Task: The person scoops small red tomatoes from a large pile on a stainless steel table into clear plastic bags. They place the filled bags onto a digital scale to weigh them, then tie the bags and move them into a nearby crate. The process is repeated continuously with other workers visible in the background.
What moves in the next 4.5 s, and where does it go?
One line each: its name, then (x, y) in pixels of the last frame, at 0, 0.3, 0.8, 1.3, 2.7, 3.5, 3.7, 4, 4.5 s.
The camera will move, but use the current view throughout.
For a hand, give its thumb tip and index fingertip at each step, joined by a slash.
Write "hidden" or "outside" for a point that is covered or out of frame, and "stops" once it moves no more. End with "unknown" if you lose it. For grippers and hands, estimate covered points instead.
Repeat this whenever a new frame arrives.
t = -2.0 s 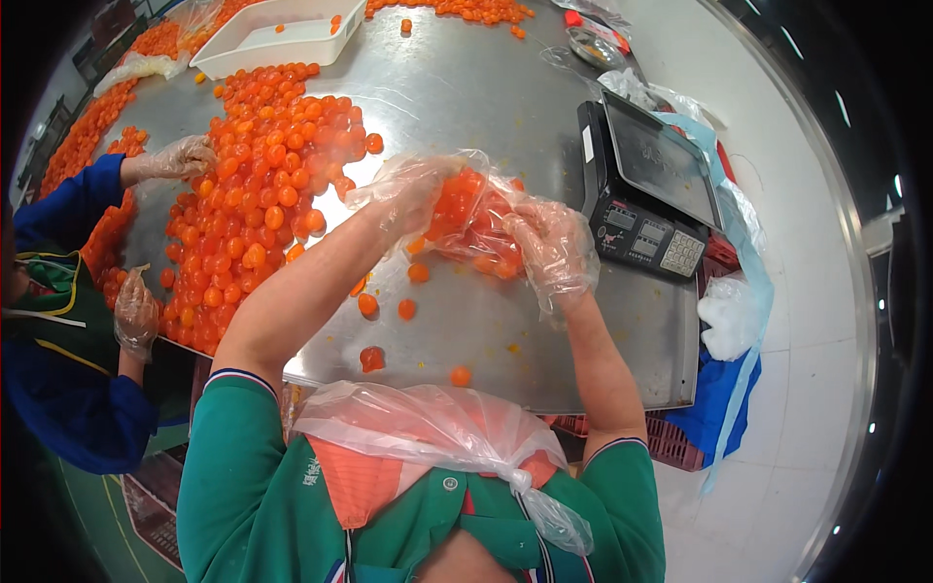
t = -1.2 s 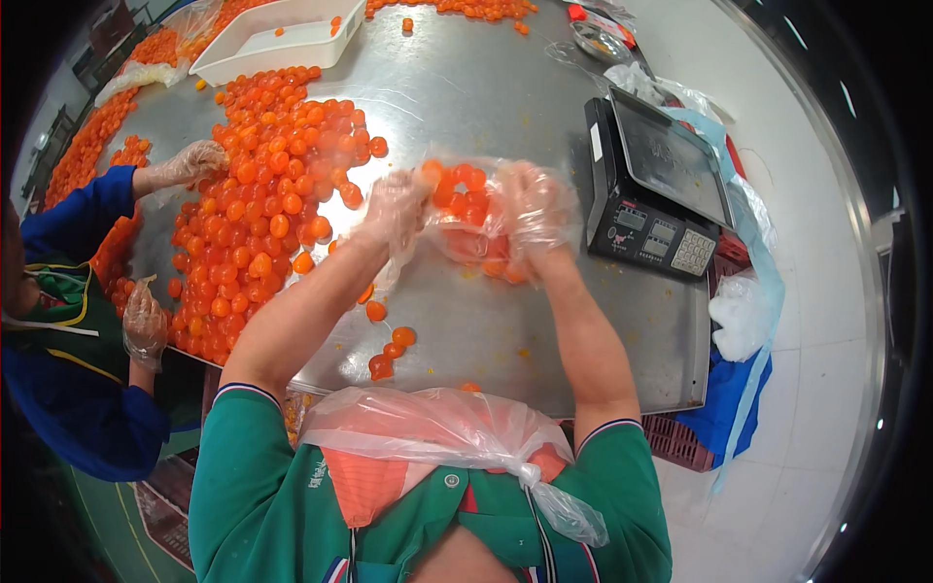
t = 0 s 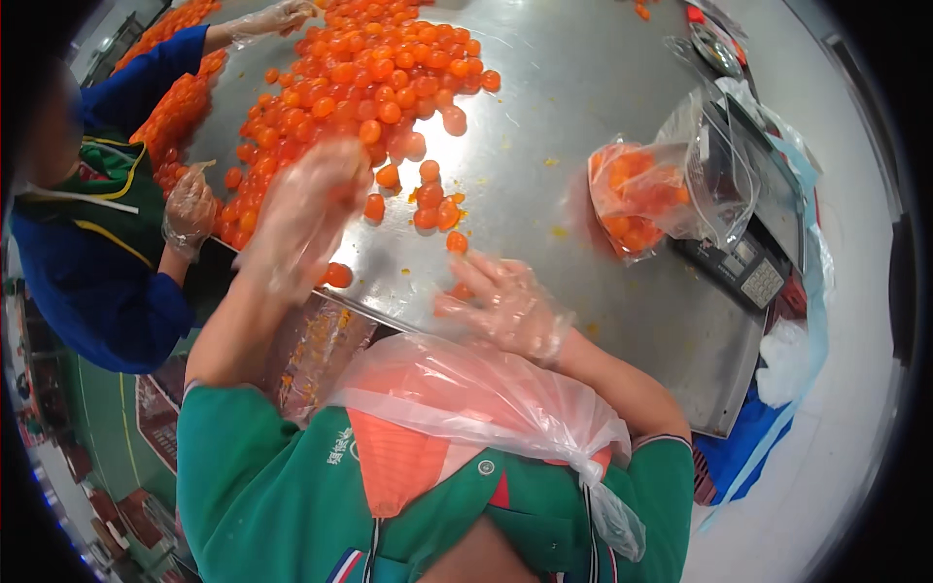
clear plastic zip bag: (663, 192) (663, 192) (663, 192) (663, 192) (663, 192) (644, 191) stops
handful of small red tomatoes: hidden hidden hidden (384, 182) (452, 137) (667, 167) hidden hidden hidden
left hand: (362, 162)/(363, 160) (331, 286)/(341, 276) (330, 235)/(353, 240) (341, 165)/(383, 153) (392, 97)/(464, 88) (702, 116)/(712, 118) (649, 13)/(672, 34) (335, 127)/(372, 125) (322, 227)/(347, 230)
right hand: (469, 332)/(443, 292) (419, 227)/(407, 170) (440, 235)/(455, 151) (385, 158)/(395, 123) (695, 236)/(740, 201) (689, 228)/(692, 199) (684, 261)/(704, 236) (552, 341)/(553, 312) (480, 96)/(506, 75)

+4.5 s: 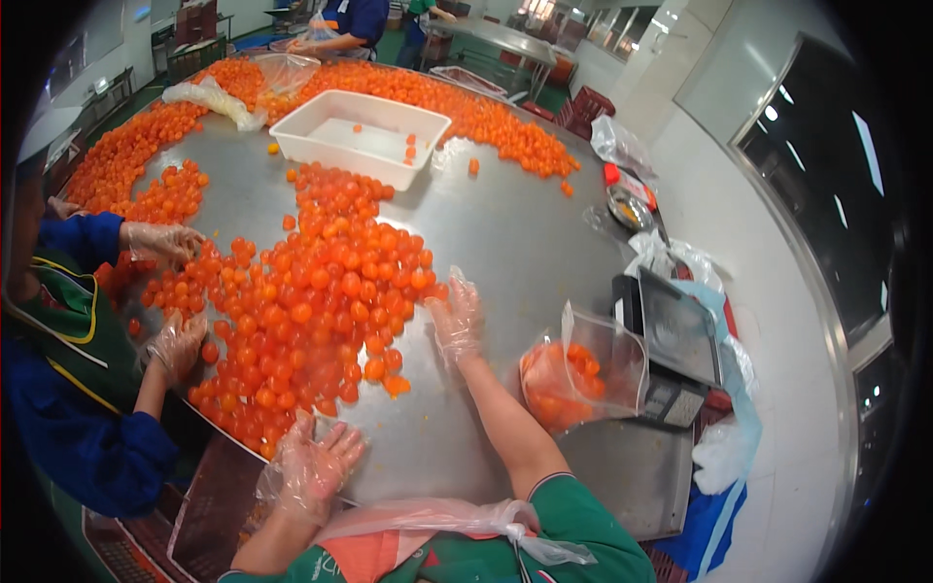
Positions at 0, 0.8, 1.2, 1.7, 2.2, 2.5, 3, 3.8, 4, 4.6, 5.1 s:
handful of small red tomatoes: hidden (348, 382) (352, 403) (524, 377) (614, 329) (592, 362) hidden hidden hidden hidden hidden
left hand: (298, 416)/(314, 415) (307, 360)/(345, 347) (317, 373)/(347, 356) (491, 328)/(523, 322) (602, 283)/(624, 293) (606, 302)/(607, 309) (588, 355)/(557, 317) (441, 350)/(439, 323) (313, 432)/(328, 429) (283, 402)/(309, 406) (290, 372)/(320, 357)
right hand: (431, 301)/(454, 279) (351, 371)/(348, 350) (349, 408)/(349, 378) (511, 390)/(540, 362) (635, 309)/(620, 296) (622, 324)/(606, 329) (624, 376)/(626, 382) (527, 471)/(542, 438) (449, 505)/(435, 456) (398, 298)/(440, 257) (326, 368)/(327, 339)

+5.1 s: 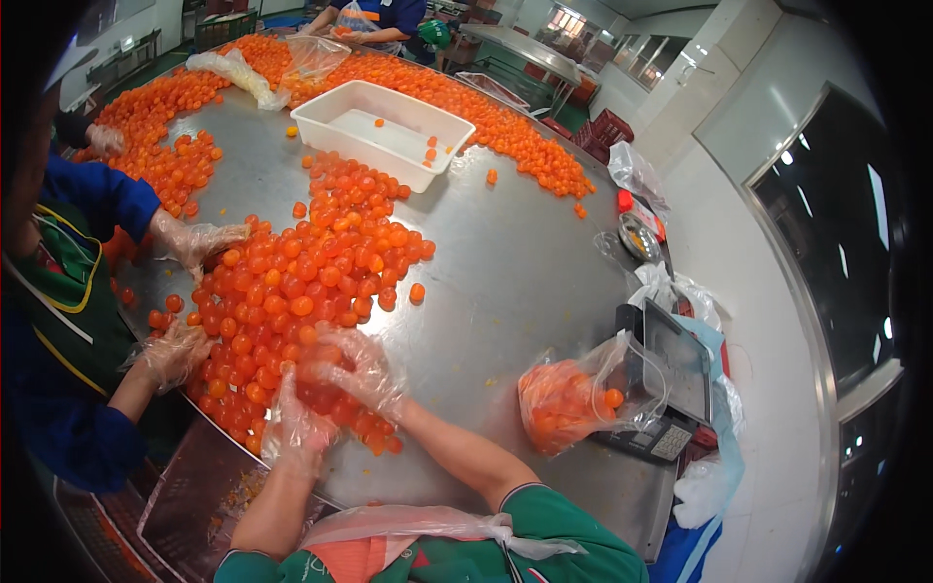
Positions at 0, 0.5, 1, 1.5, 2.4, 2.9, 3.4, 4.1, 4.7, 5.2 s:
clear plastic zip bag: (583, 398) (583, 398) (583, 398) (583, 398) (583, 398) (583, 398) (583, 398) (583, 398) (583, 398) (564, 389)
handful of small red tomatoes: (327, 383) (350, 412) (603, 401) (625, 366) hidden hidden hidden hidden hidden hidden
handful of small red tomatoes: hidden hidden hidden hidden hidden (362, 405) (340, 411) (600, 395) hidden hidden
left hand: (285, 365)/(318, 353) (318, 389)/(336, 368) (603, 350)/(622, 341) (642, 318)/(648, 332) (275, 420)/(299, 418) (312, 409)/(333, 415) (315, 389)/(345, 379) (609, 354)/(622, 357) (621, 328)/(612, 329) (570, 319)/(560, 301)
right hand: (323, 365)/(327, 335) (340, 423)/(345, 381) (592, 394)/(632, 367) (658, 340)/(641, 328) (371, 492)/(344, 469) (371, 363)/(398, 325) (347, 403)/(345, 380) (622, 383)/(642, 360) (654, 381)/(658, 356) (597, 435)/(599, 432)

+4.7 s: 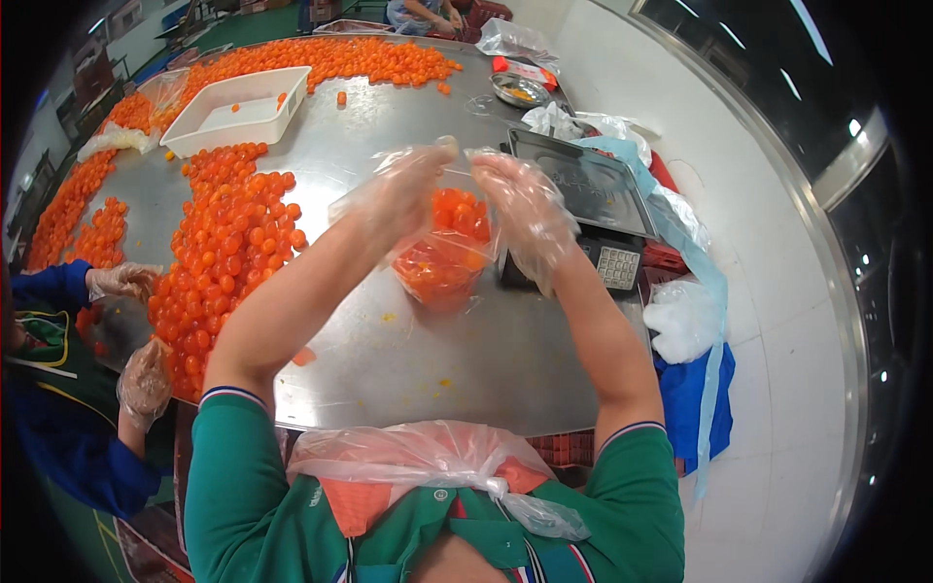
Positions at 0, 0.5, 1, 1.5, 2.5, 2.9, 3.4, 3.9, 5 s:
clear plastic zip bag: (445, 248) (433, 242) (483, 210) (581, 121) (571, 148) (580, 155) stops
few small red tomatoes: hidden hidden hidden hidden hidden hidden (299, 347) (310, 355) (485, 169)
left hand: (439, 154)/(444, 162) (415, 176)/(404, 166) (414, 95)/(420, 94) outside/(529, 2) (453, 117)/(435, 123) (250, 308)/(255, 302) (243, 386)/(237, 376) (249, 382)/(246, 374) (234, 378)/(232, 369)
right hand: (483, 183)/(482, 159) (472, 270)/(482, 268) (580, 180)/(570, 187) (668, 60)/(673, 59) (653, 107)/(675, 80) (655, 151)/(679, 128) (324, 340)/(304, 309) (307, 373)/(298, 360) (451, 194)/(464, 154)

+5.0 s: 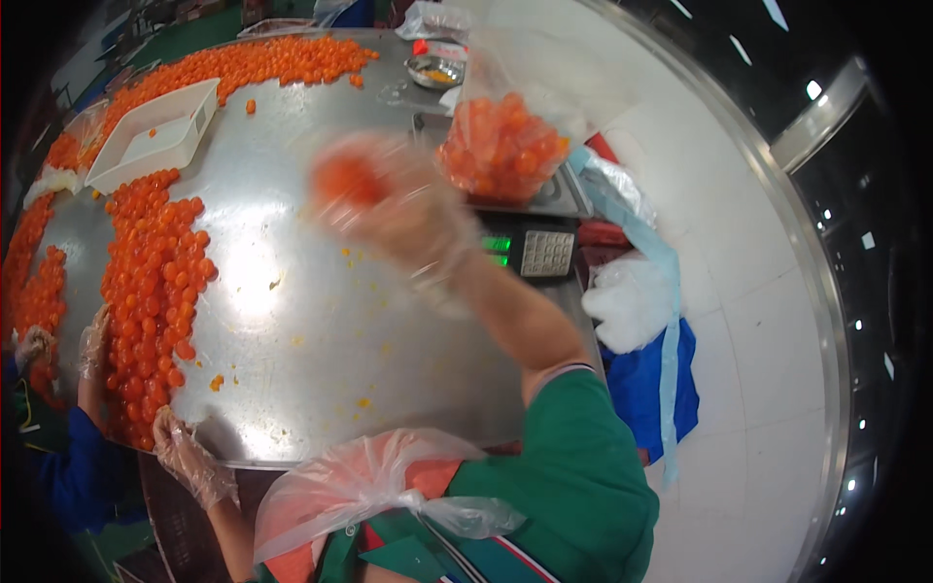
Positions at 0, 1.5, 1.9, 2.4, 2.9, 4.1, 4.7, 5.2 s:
clear plastic zip bag: (506, 134) (502, 153) (504, 153) (502, 137) (316, 376) (320, 390) (322, 396) (337, 403)
left hand: (173, 416)/(170, 407) (310, 295)/(273, 241) (477, 148)/(456, 108) (415, 29)/(435, 44) (209, 364)/(232, 361) (211, 379)/(223, 368) (218, 403)/(226, 408) (268, 392)/(224, 347)
right hand: (318, 211)/(327, 162) (565, 137)/(568, 121) (573, 127)/(555, 130) (605, 38)/(618, 34) (384, 295)/(374, 288) (386, 310)/(380, 319) (386, 315)/(380, 317) (381, 327)/(379, 323)

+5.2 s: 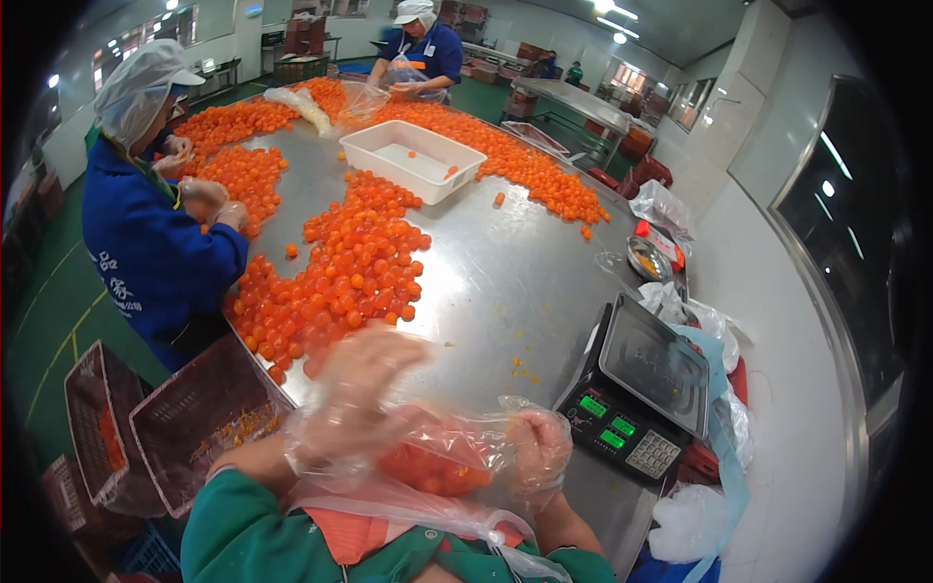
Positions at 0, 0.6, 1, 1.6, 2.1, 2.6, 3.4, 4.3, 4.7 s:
clear plastic zip bag: (437, 452) (451, 472) (460, 477) (449, 468) (453, 471) (439, 458) (435, 446) (431, 445) (454, 476)
left hand: (422, 403)/(424, 353) (487, 430)/(487, 425) (490, 446)/(487, 440) (463, 438)/(466, 429) (467, 445)/(464, 432) (434, 425)/(427, 414) (371, 402)/(368, 395) (381, 372)/(384, 354) (477, 442)/(481, 438)
right hand: (517, 425)/(518, 421) (515, 429)/(520, 427) (511, 436)/(516, 434) (508, 440)/(508, 439) (521, 440)/(518, 445) (527, 438)/(522, 445) (521, 429)/(513, 433) (513, 431)/(507, 433) (498, 439)/(496, 441)

